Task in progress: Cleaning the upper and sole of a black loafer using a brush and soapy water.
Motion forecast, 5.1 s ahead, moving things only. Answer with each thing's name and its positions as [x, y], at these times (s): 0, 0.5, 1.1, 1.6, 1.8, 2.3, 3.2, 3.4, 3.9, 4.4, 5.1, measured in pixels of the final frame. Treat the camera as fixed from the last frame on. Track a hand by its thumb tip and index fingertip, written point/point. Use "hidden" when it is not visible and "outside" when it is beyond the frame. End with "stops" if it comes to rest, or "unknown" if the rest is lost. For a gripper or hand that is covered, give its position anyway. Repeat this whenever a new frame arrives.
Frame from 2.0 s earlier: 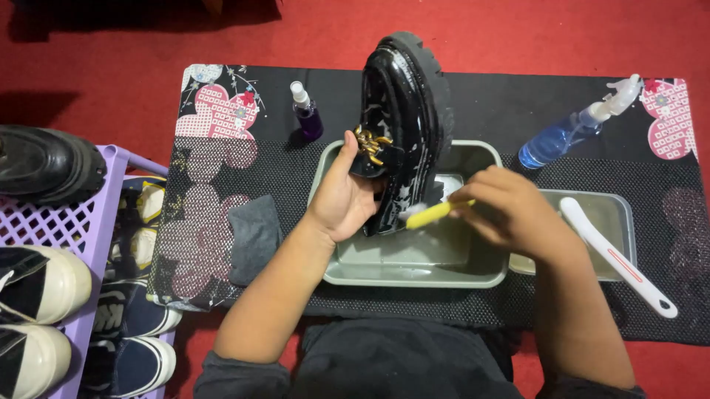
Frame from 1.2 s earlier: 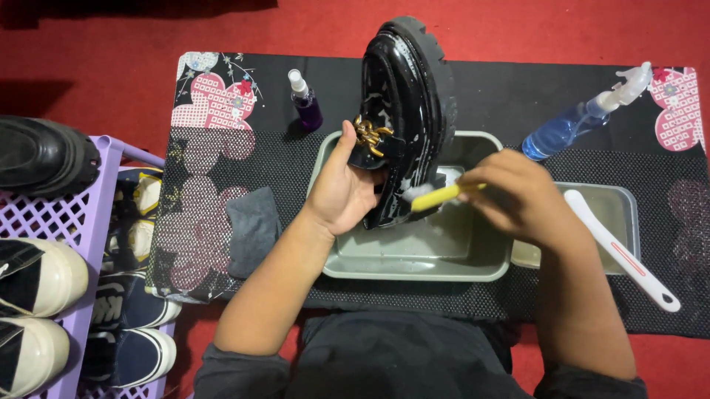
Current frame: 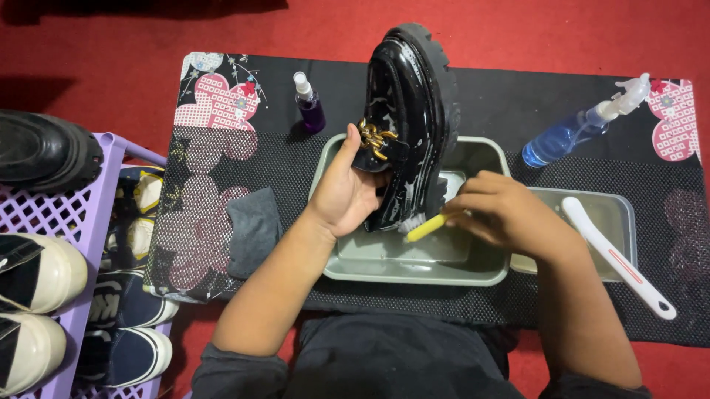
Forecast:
yellow cleaning brush: [438, 222] [449, 199] [451, 188] [449, 195] [458, 179] [485, 141] [441, 203] [429, 221] [427, 228] [429, 233] [399, 251]
right hand: [451, 222]/[449, 214] [453, 205]/[459, 178] [450, 203]/[470, 127] [449, 205]/[442, 185] [457, 192]/[451, 170] [483, 155]/[480, 135] [438, 215]/[431, 200] [427, 227]/[418, 217] [426, 238]/[417, 232] [432, 241]/[418, 235] [401, 259]/[386, 257]

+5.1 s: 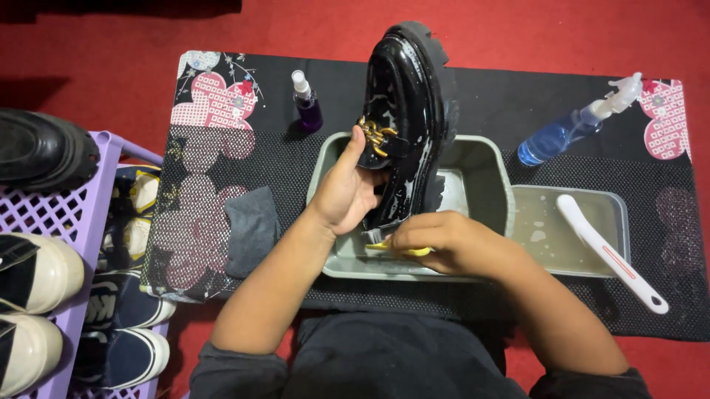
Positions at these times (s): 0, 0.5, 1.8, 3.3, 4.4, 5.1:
black loafer with gold buckle: [407, 130] [409, 131] [438, 126] [451, 122] [457, 204] [465, 231]
yellow cleaning brush: [399, 247] [482, 253] [504, 262] [527, 272] [566, 278] [583, 279]
left hand: [358, 127]/[405, 138] [374, 156]/[385, 158] [424, 237]/[421, 213] [456, 161]/[455, 159] [471, 255]/[469, 256] [474, 287]/[474, 283]
right hand: [401, 256]/[387, 253] [473, 264]/[483, 254] [499, 272]/[510, 261] [527, 281]/[541, 268] [579, 282]/[585, 265] [597, 284]/[603, 264]

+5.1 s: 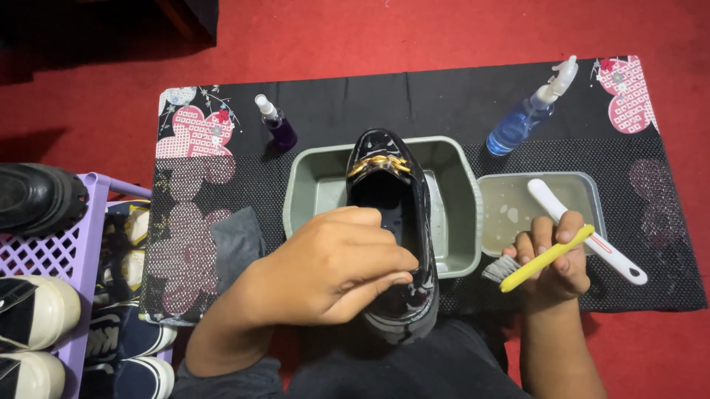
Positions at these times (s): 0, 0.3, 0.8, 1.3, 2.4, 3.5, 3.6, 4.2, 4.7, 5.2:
black loafer with gold buckle: [396, 224] [404, 243] [404, 237] [399, 240] [396, 250] stops
yellow cleaning brush: [546, 258] [552, 259] [566, 252] [490, 283] [472, 279] [439, 292] [450, 307] [451, 281] [454, 307] [460, 313]
left hand: [405, 274]/[411, 271] [416, 275]/[417, 278] [423, 248]/[425, 254] [428, 259]/[429, 268] [411, 237]/[430, 261] [412, 224]/[430, 263] [412, 224]/[431, 263] [412, 220]/[430, 261] stops
right hand: [560, 261]/[563, 242] [565, 261]/[569, 243] [583, 261]/[588, 240] [496, 302]/[512, 271] [497, 281]/[481, 267] [475, 288]/[442, 273] [478, 309]/[454, 290] [483, 288]/[463, 269] [472, 304]/[455, 292] [478, 311]/[459, 302]

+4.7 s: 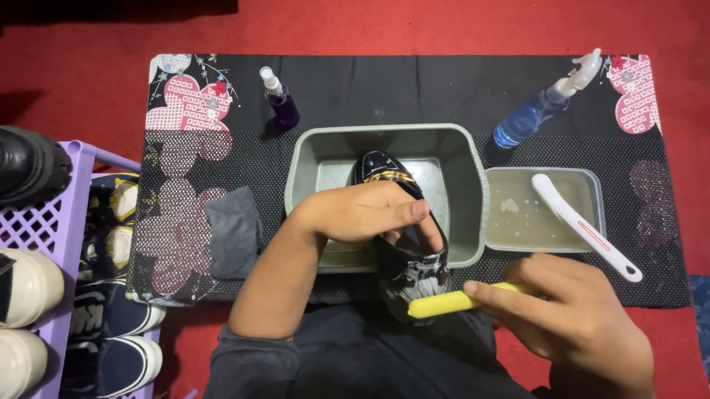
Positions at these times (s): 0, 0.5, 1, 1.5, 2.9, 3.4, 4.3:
yellow cleaning brush: [466, 299] [471, 306] [492, 298] [467, 301] [450, 301] [484, 288] [492, 281]
right hand: [483, 297]/[468, 285] [490, 305]/[471, 295] [502, 307]/[498, 286] [512, 296]/[473, 292] [487, 313]/[445, 289] [491, 302]/[488, 277] [519, 302]/[500, 262]

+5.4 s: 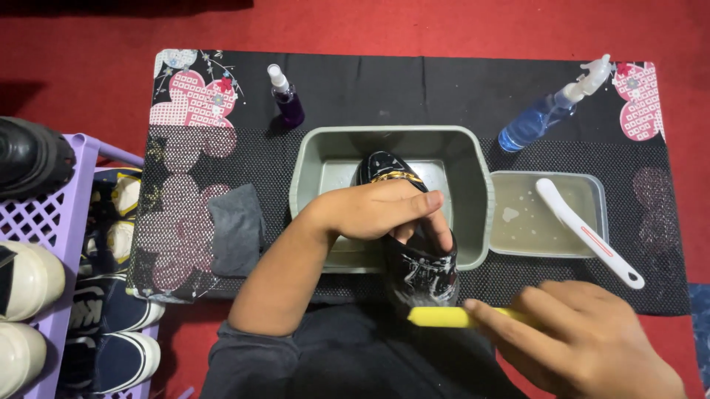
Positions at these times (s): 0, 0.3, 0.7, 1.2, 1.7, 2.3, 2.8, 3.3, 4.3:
black loafer with gold buckle: [412, 242] [413, 242] [414, 243] [416, 237] [407, 237] [402, 237] [398, 236] [398, 237] [455, 217]
yellow cleaning brush: [472, 317] [448, 313] [495, 304] [523, 270] [468, 276] [465, 272] [464, 258] [462, 260] [612, 253]
left hand: [440, 199]/[447, 250] [440, 199]/[445, 251] [441, 199]/[448, 249] [430, 197]/[438, 245] [420, 186]/[431, 248] [417, 184]/[427, 249] [411, 195]/[422, 250] [412, 197]/[424, 251] [492, 195]/[501, 217]
right hand: [491, 319]/[473, 307] [473, 320]/[445, 303] [499, 313]/[499, 293] [540, 272]/[535, 253] [475, 278]/[471, 259] [474, 270]/[461, 261] [474, 258]/[462, 240] [473, 265]/[460, 242] [621, 262]/[615, 239]

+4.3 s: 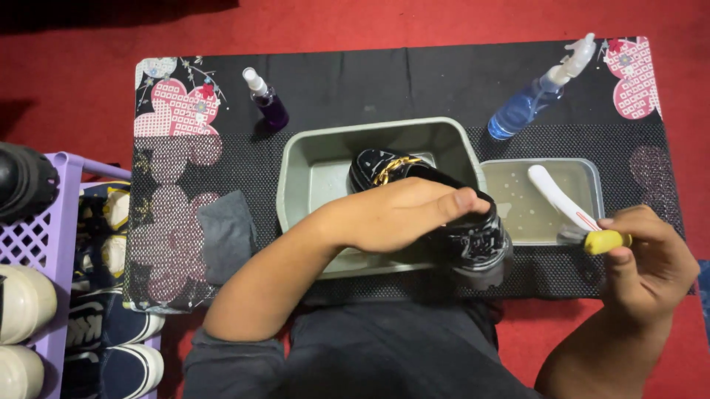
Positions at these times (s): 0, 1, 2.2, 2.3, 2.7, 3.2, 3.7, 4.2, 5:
black loafer with gold buckle: [438, 216] [433, 219] [437, 220] [437, 220] [436, 219] [441, 223] [438, 225] [419, 242] [389, 243]
yellow cleaning brush: [608, 241] [528, 263] [509, 287] [490, 284] [529, 278] [537, 270] [557, 235] [523, 217] [441, 233]
left hand: [471, 193]/[488, 212] [447, 168]/[480, 216] [450, 169]/[478, 216] [450, 170]/[479, 216] [453, 174]/[478, 218] [454, 176]/[477, 219] [461, 197]/[476, 227] [383, 236]/[417, 254] [312, 257]/[373, 268]
right hand: [617, 250]/[610, 226] [526, 275]/[551, 251] [510, 315]/[516, 269] [486, 294]/[501, 269] [531, 292]/[540, 264] [541, 279]/[554, 253] [562, 243]/[566, 222] [537, 249]/[538, 215] [464, 253]/[437, 226]

